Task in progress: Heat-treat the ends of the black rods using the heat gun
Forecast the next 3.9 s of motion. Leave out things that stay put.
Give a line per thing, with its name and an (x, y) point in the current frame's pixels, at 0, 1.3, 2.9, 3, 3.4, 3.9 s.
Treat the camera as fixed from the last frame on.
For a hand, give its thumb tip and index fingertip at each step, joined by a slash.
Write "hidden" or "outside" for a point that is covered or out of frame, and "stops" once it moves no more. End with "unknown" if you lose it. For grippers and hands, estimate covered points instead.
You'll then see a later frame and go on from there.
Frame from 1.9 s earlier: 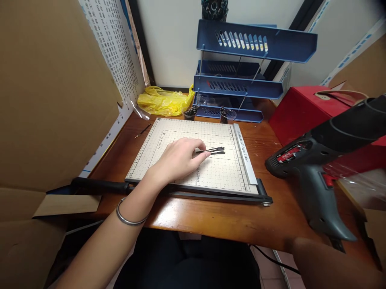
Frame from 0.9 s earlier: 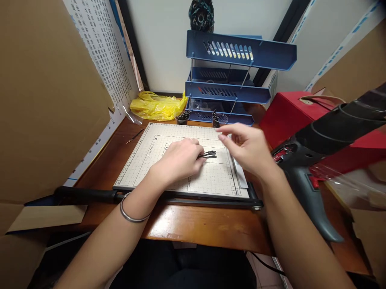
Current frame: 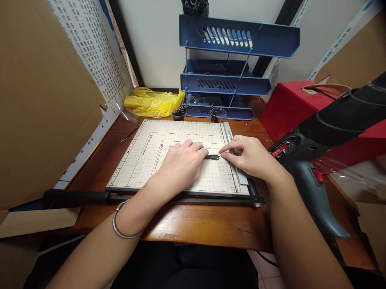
bunch of thin black rods: (210, 157) (216, 157) (217, 157) (218, 158) (217, 157) (215, 157)
left hand: (203, 158)/(203, 157) (226, 171)/(214, 162) (223, 170)/(214, 164) (223, 168)/(215, 166) stops

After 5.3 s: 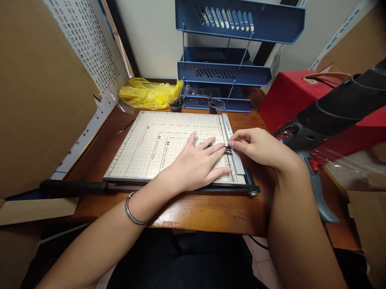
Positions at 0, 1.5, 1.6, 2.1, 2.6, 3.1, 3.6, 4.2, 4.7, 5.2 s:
bunch of thin black rods: (227, 150) (211, 148) (211, 148) (211, 148) (222, 149) (229, 148) (222, 150) stops
left hand: (232, 172)/(226, 150) (206, 152)/(206, 149) (204, 151)/(205, 150) (206, 149)/(205, 151) (229, 174)/(221, 153) (236, 181)/(228, 152) (234, 178)/(220, 148) (238, 189)/(221, 148) (238, 186)/(222, 149) (237, 186)/(221, 150)
right hand: (230, 144)/(229, 148) (223, 153)/(220, 144) (222, 152)/(219, 147) (223, 152)/(219, 149) (228, 143)/(226, 146) (229, 145)/(227, 147) (228, 152)/(225, 151) (225, 144)/(226, 146) (223, 152)/(221, 150) (230, 154)/(222, 149)

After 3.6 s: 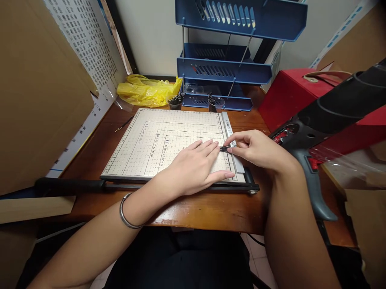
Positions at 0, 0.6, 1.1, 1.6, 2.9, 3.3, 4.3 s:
left hand: (234, 176)/(220, 146) (238, 187)/(220, 146) (237, 185)/(221, 148) stops
right hand: (228, 150)/(224, 149) (225, 143)/(225, 144) (222, 150)/(221, 148) (229, 152)/(221, 148) (229, 147)/(228, 138) (226, 146)/(229, 136) (225, 139)/(226, 127)

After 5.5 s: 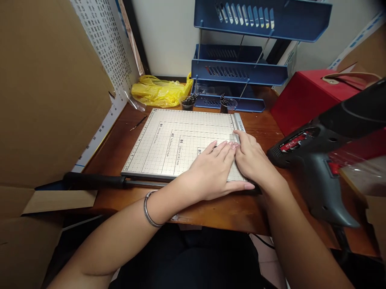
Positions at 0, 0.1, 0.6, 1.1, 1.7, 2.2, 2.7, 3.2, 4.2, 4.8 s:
bunch of thin black rods: hidden hidden (229, 148) (228, 148) (237, 150) (235, 150) (236, 149) (237, 150) (233, 149) (220, 148)
left hand: (256, 191)/(236, 147) (255, 190)/(236, 147) (254, 185)/(233, 146) (253, 182)/(233, 145) (251, 180)/(232, 146) (250, 180)/(233, 146) (250, 179)/(233, 147) (250, 179)/(233, 147) (251, 181)/(233, 145) (213, 152)/(210, 141)
right hand: (236, 143)/(233, 133) (236, 143)/(234, 132) (236, 143)/(233, 132) (236, 144)/(233, 132) (245, 135)/(238, 134) (237, 143)/(238, 132) (243, 152)/(240, 132) (244, 138)/(242, 130) (236, 142)/(236, 131) (235, 142)/(238, 131)

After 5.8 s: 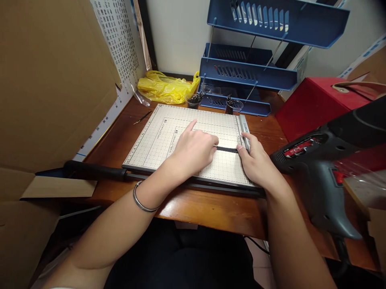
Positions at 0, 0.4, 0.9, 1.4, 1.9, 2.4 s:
bunch of thin black rods: (223, 149) (222, 148) (225, 149) (230, 149) (233, 150) (228, 149)
left hand: (213, 146)/(213, 150) (214, 147)/(212, 151) (215, 146)/(214, 150) (243, 176)/(235, 152) (248, 176)/(237, 154) (227, 153)/(226, 146)
right hand: (238, 144)/(241, 134) (238, 144)/(241, 134) (238, 144)/(241, 134) (239, 145)/(240, 135) (257, 132)/(245, 132) (237, 144)/(243, 133)

